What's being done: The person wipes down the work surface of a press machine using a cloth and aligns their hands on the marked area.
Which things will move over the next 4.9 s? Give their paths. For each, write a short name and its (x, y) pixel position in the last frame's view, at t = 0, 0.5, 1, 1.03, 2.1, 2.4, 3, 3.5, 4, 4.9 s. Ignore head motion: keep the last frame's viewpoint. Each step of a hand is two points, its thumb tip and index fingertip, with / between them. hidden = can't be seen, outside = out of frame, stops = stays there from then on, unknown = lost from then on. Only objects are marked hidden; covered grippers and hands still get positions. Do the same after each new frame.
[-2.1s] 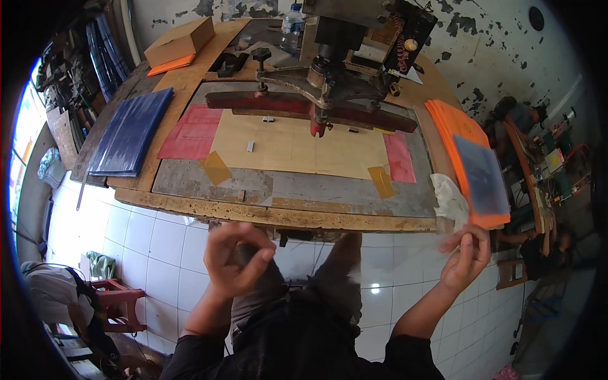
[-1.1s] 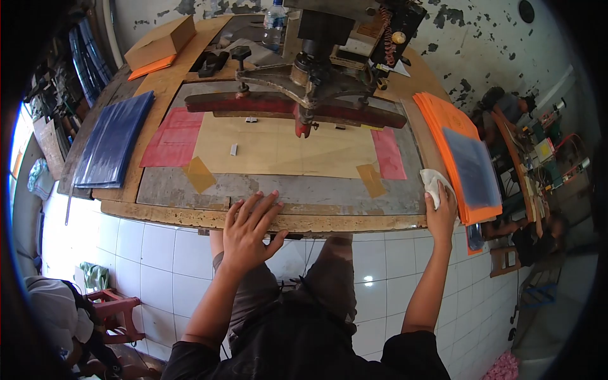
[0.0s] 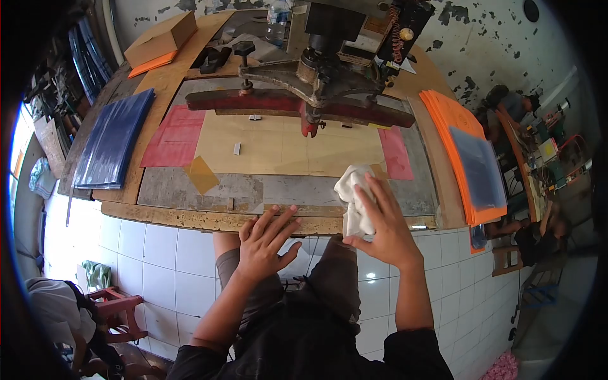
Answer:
white cloth: (354, 198) (312, 193) (321, 173) (333, 163) (341, 173) (382, 149) (363, 181) (363, 190) (292, 192) (322, 202)
left hand: (296, 241)/(297, 221) (294, 242)/(298, 221) (295, 239)/(299, 220) (295, 240)/(299, 221) (293, 238)/(299, 220) (292, 240)/(298, 221) (290, 239)/(298, 222) (291, 238)/(298, 222) (292, 239)/(299, 222) (294, 245)/(277, 208)
right hand: (348, 230)/(357, 189) (326, 217)/(319, 190) (332, 191)/(326, 169) (337, 183)/(335, 161) (354, 188)/(352, 167) (374, 165)/(377, 146) (363, 204)/(361, 181) (360, 211)/(364, 190) (304, 216)/(294, 195) (318, 232)/(313, 210)

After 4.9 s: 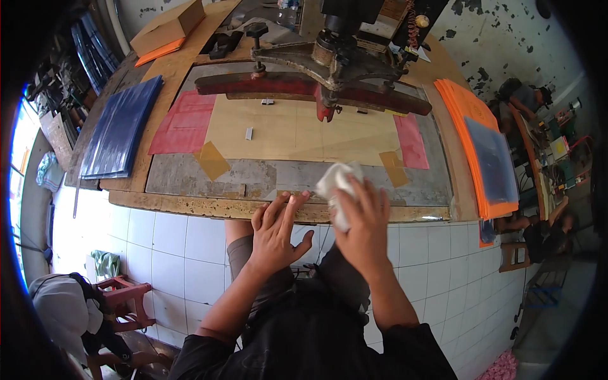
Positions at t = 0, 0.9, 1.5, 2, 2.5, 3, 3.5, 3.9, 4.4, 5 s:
white cloth: (338, 189) (405, 188) (393, 165) (389, 152) (425, 165) (419, 180) (392, 195) (352, 213) (401, 191) (391, 194)
left hand: (307, 233)/(290, 194) (310, 229)/(311, 204) stops
right hand: (332, 221)/(328, 198) (396, 211)/(400, 191) (384, 181)/(393, 163) (375, 170)/(383, 150) (411, 185)/(414, 166) (403, 197)/(411, 178) (385, 217)/(392, 195) (352, 238)/(355, 215) (394, 211)/(400, 190) (384, 213)/(392, 191)

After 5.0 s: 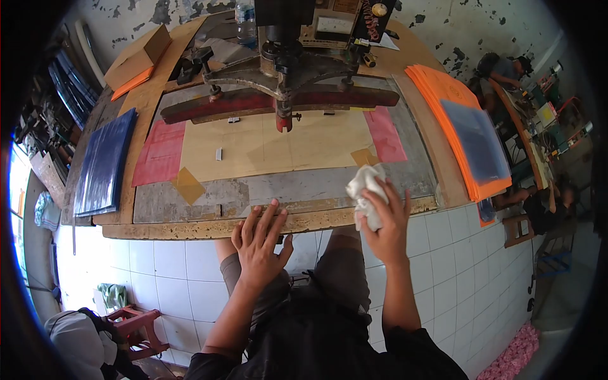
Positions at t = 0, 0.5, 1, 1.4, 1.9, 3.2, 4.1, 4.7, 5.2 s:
white cloth: (367, 193) (356, 180) (381, 192) (345, 183) (316, 213) (351, 199) (414, 166) (464, 165) (464, 165)
clear plastic sheet: (319, 173) (319, 173) (319, 173) (319, 173) (319, 173) (319, 173) (319, 173) (341, 269) (294, 55)
left hand: (285, 237)/(283, 212) (287, 242)/(290, 218) (286, 239)/(289, 215) (290, 240)/(284, 209) (290, 239)/(294, 216) (288, 238)/(275, 206) (290, 238)/(287, 210) (317, 270)/(319, 266) (126, 28)/(127, 12)
right hand: (363, 213)/(367, 190) (346, 201)/(353, 179) (371, 215)/(378, 191) (343, 202)/(348, 178) (320, 241)/(317, 212) (349, 224)/(348, 200) (410, 176)/(413, 163) (351, 270)/(351, 251) (467, 54)/(450, 43)

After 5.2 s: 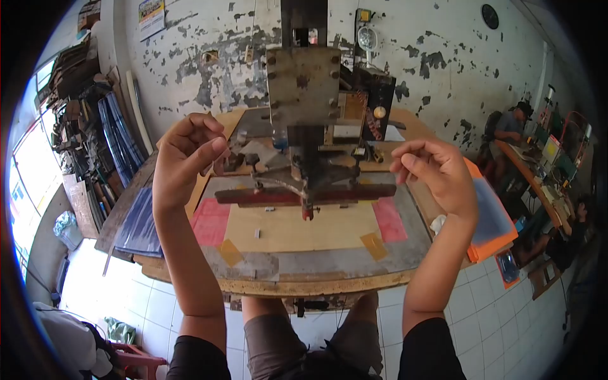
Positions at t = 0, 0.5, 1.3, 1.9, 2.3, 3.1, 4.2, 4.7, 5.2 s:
clear plastic sheet: (309, 176) (313, 152) (298, 133) (304, 135) (307, 136) (300, 136) (302, 137) (295, 155) (299, 164)
left hand: (223, 148)/(220, 134) (238, 132)/(230, 105) (217, 116)/(205, 93) (227, 116)/(217, 93) (224, 113)/(215, 94) (222, 113)/(214, 95) (223, 113)/(217, 95) (262, 130)/(256, 103) (296, 151)/(293, 149)
right hand: (404, 157)/(396, 151) (393, 127)/(392, 113) (379, 106)/(396, 87) (384, 104)/(397, 87) (384, 104)/(397, 86) (378, 109)/(389, 90) (376, 109)/(390, 89) (324, 144)/(327, 112) (296, 177)/(293, 121)

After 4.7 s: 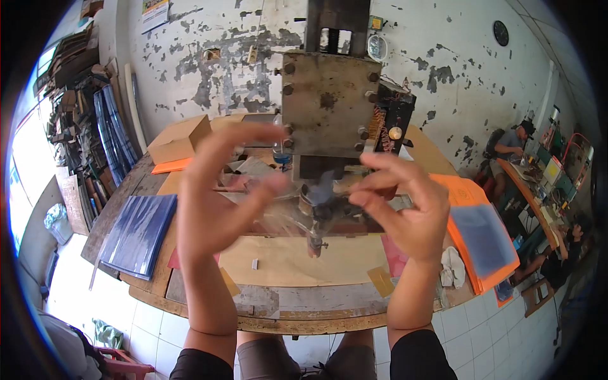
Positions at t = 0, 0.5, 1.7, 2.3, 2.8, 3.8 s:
clear plastic sheet: (313, 201) (320, 218) (319, 227) stops
left hand: (273, 169)/(266, 131) (321, 206)/(317, 202) (326, 210)/(318, 211) (326, 209)/(317, 211) (327, 210)/(318, 211) (322, 212)/(313, 213)
right hand: (354, 193)/(365, 153) (316, 233)/(320, 164) (312, 236)/(308, 168) (313, 236)/(308, 171) (314, 237)/(309, 171) (312, 247)/(317, 179)

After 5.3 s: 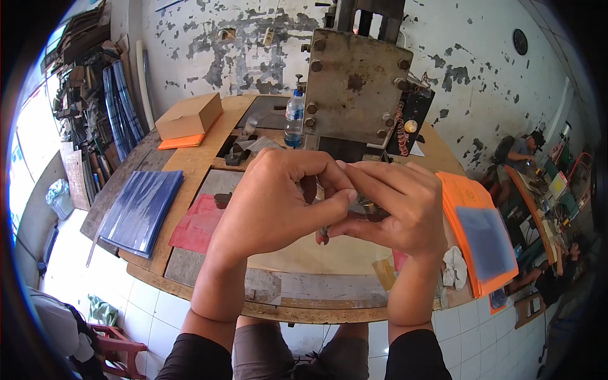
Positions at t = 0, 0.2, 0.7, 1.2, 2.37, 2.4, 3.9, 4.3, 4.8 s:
clear plastic sheet: (344, 214) (345, 218) (382, 290) (316, 299) (325, 282) (323, 282) (319, 276) stops
left hand: (342, 196)/(335, 196) (345, 191)/(335, 188) (309, 264)/(302, 236) (272, 259)/(271, 238) (279, 304)/(279, 280) (280, 304)/(278, 279) (272, 280)/(269, 259) stops
right hand: (331, 228)/(346, 172) (337, 219)/(354, 179) (477, 246)/(484, 230) (379, 260)/(380, 256) (364, 279)/(367, 268) (364, 279)/(367, 270) (360, 279)/(363, 264) stops

